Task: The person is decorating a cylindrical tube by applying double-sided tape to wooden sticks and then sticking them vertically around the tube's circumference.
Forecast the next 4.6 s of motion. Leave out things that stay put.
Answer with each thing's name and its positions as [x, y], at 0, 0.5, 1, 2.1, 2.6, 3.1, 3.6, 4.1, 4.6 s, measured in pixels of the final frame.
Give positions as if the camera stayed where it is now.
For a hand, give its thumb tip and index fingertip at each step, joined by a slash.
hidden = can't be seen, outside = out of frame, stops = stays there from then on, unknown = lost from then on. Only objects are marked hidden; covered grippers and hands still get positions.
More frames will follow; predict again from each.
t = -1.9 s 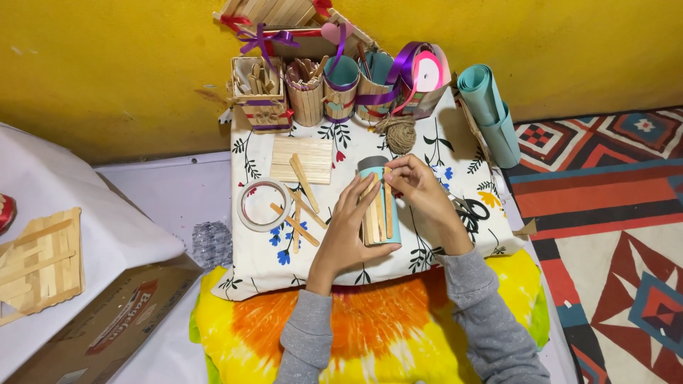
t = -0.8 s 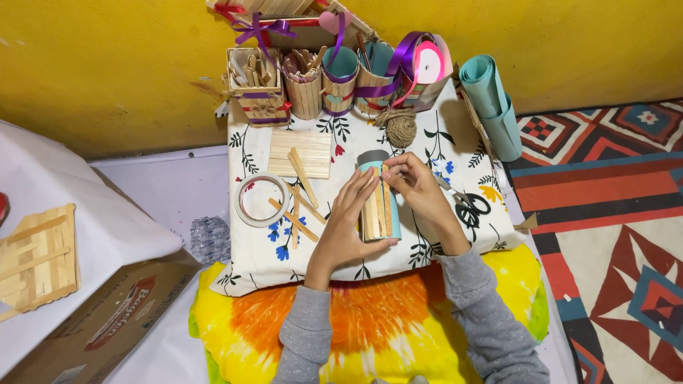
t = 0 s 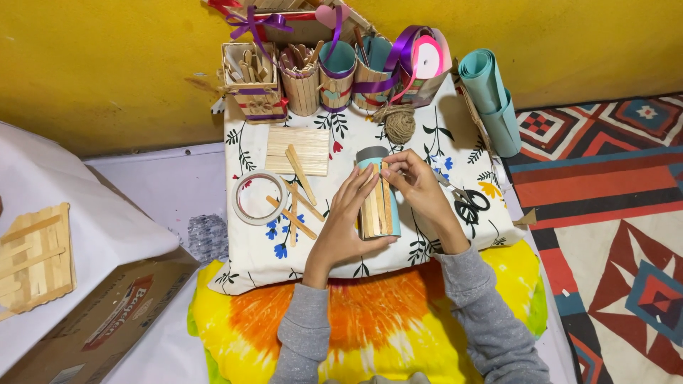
teal tube partly covered with wooden sticks: [378, 194] [377, 194] [377, 193] [377, 194] [375, 193] [376, 193] [393, 154] [375, 146] [374, 140]
orange-tinted wooden craft stick: [386, 198] [386, 199] [385, 199] [383, 200] [382, 198] [383, 198] [396, 168] [375, 167] [372, 163]
left hand: [399, 245]/[381, 173] [400, 243]/[381, 174] [397, 241]/[372, 168] [397, 240]/[374, 170] [395, 239]/[374, 171] [400, 251]/[362, 166] [353, 222]/[331, 181] [271, 213]/[268, 208] [276, 214]/[272, 213]
right hand: [384, 173]/[384, 159] [384, 173]/[384, 159] [383, 173]/[383, 161] [381, 174]/[381, 162] [382, 195]/[381, 193] [370, 208]/[404, 183] [369, 178]/[393, 146] [359, 173]/[382, 132] [362, 173]/[429, 128]

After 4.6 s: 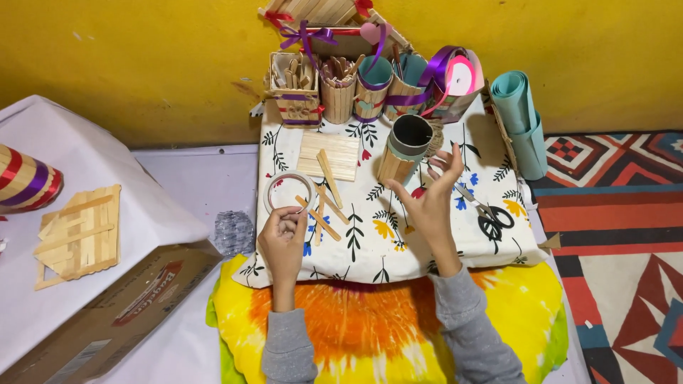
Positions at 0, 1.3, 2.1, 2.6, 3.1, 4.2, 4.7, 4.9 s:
wooden craft stick: [331, 178] [307, 191] [304, 196] [309, 192] [312, 197] [400, 213] [406, 216] [410, 216]
left hand: [303, 213]/[298, 211] [284, 185]/[293, 185] [287, 195]/[298, 197] [290, 191]/[304, 196] [285, 192]/[298, 196] [379, 221]/[376, 217] [312, 205]/[305, 195] [305, 205]/[304, 197]
right hand: [388, 181]/[457, 142] [322, 201]/[319, 193] [316, 203]/[314, 201] [333, 187]/[330, 190] [329, 188]/[327, 184] [407, 219]/[405, 213] stops

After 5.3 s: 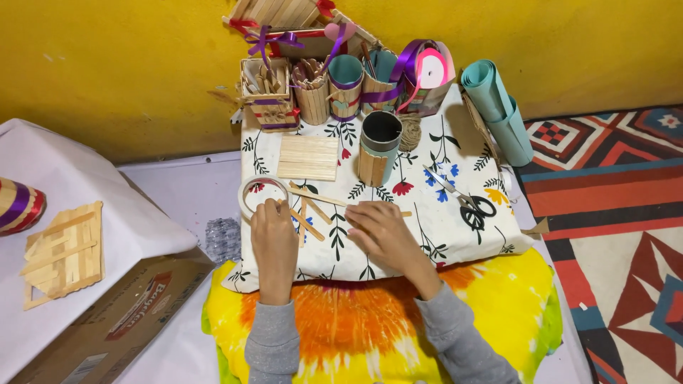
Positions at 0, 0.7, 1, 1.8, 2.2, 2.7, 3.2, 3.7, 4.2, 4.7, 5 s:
roll of white double-sided tape: [264, 198] [271, 204] [316, 216] [356, 240] [351, 244] [353, 240] [356, 240] [352, 236] [356, 231] stops
black-handled scissors: [464, 199] [464, 199] [464, 199] [464, 199] [464, 199] [464, 199] [464, 199] [464, 199] [464, 199] [472, 192] [489, 196]
left hand: [280, 217]/[285, 208] [283, 225]/[280, 213] [327, 246]/[322, 234] [364, 271]/[353, 217] [365, 272]/[357, 225] [363, 267]/[359, 226] [365, 267]/[359, 228] [370, 268]/[346, 212] [376, 264]/[333, 207] [344, 230]/[326, 205] [336, 227]/[327, 204]
right hand: [349, 231]/[345, 216] [327, 226]/[328, 196] [341, 238]/[336, 210] [362, 252]/[354, 218] [360, 256]/[355, 232] [360, 249]/[358, 226] [355, 226]/[345, 207] [351, 224]/[343, 215] [480, 216]/[489, 207] [484, 205]/[490, 198] [490, 219]/[508, 206]

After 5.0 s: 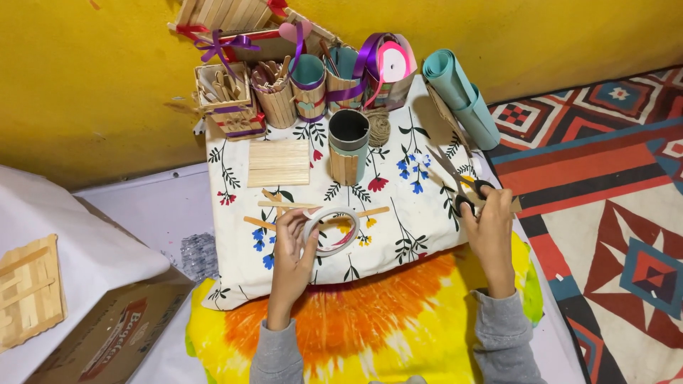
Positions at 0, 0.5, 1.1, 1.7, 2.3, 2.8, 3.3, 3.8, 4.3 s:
roll of white double-sided tape: [331, 230] [333, 236] [321, 240] [320, 242] [324, 246] [324, 246] [324, 242] [327, 246] [274, 216]
black-handled scissors: [462, 183] [375, 230] [349, 237] [372, 221] [372, 212] [371, 210] [374, 205] [380, 205] [428, 183]
left hand: [314, 232]/[302, 210] [335, 246]/[319, 216] [346, 269]/[306, 209] [340, 276]/[310, 211] [341, 282]/[324, 212] [339, 282]/[324, 213] [339, 284]/[324, 209] [341, 286]/[325, 209] [297, 238]/[257, 175]
right hand: [466, 206]/[481, 191] [353, 245]/[366, 231] [337, 264]/[344, 248] [397, 236]/[390, 220] [400, 217]/[394, 216] [401, 214]/[394, 214] [400, 208]/[395, 207] [406, 208]/[397, 202] [443, 195]/[446, 183]

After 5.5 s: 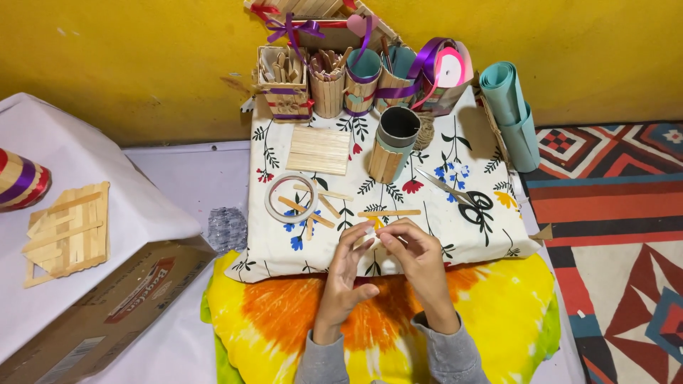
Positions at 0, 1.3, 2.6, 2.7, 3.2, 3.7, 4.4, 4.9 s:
small piece of white tape: [372, 234] [380, 235] [396, 210] [395, 209] [393, 209] stops
left hand: [377, 286]/[370, 228] [393, 277]/[380, 236] [405, 246]/[388, 213] [408, 246]/[389, 210] [402, 229]/[391, 213] [398, 234]/[389, 217] stops
right hand: [384, 235]/[378, 234] [383, 238]/[382, 238] [400, 201]/[401, 204] [401, 198]/[401, 202] [399, 204]/[399, 205] stops

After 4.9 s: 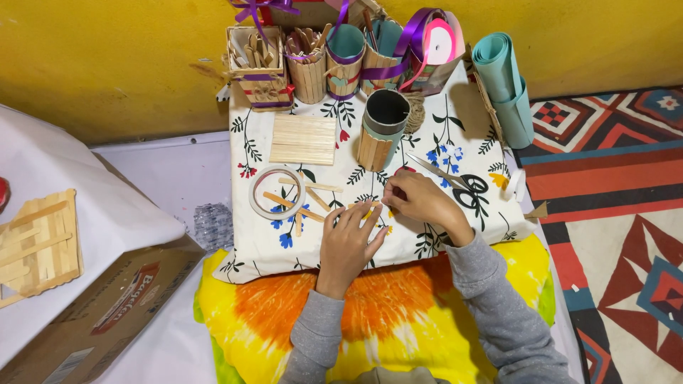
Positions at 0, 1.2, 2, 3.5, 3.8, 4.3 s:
wooden craft stick: [379, 204] [374, 203] [368, 187] [369, 199] stops
small piece of white tape: [380, 203] [375, 201] [370, 189] [370, 199] stops
left hand: [389, 226]/[380, 208] [372, 211]/[373, 203] [370, 176]/[370, 170] stops
right hand: [388, 199]/[389, 201] [386, 201]/[391, 195] [373, 200]/[372, 200] [373, 201]/[374, 194] [377, 197]/[376, 191] [375, 207]/[376, 187]

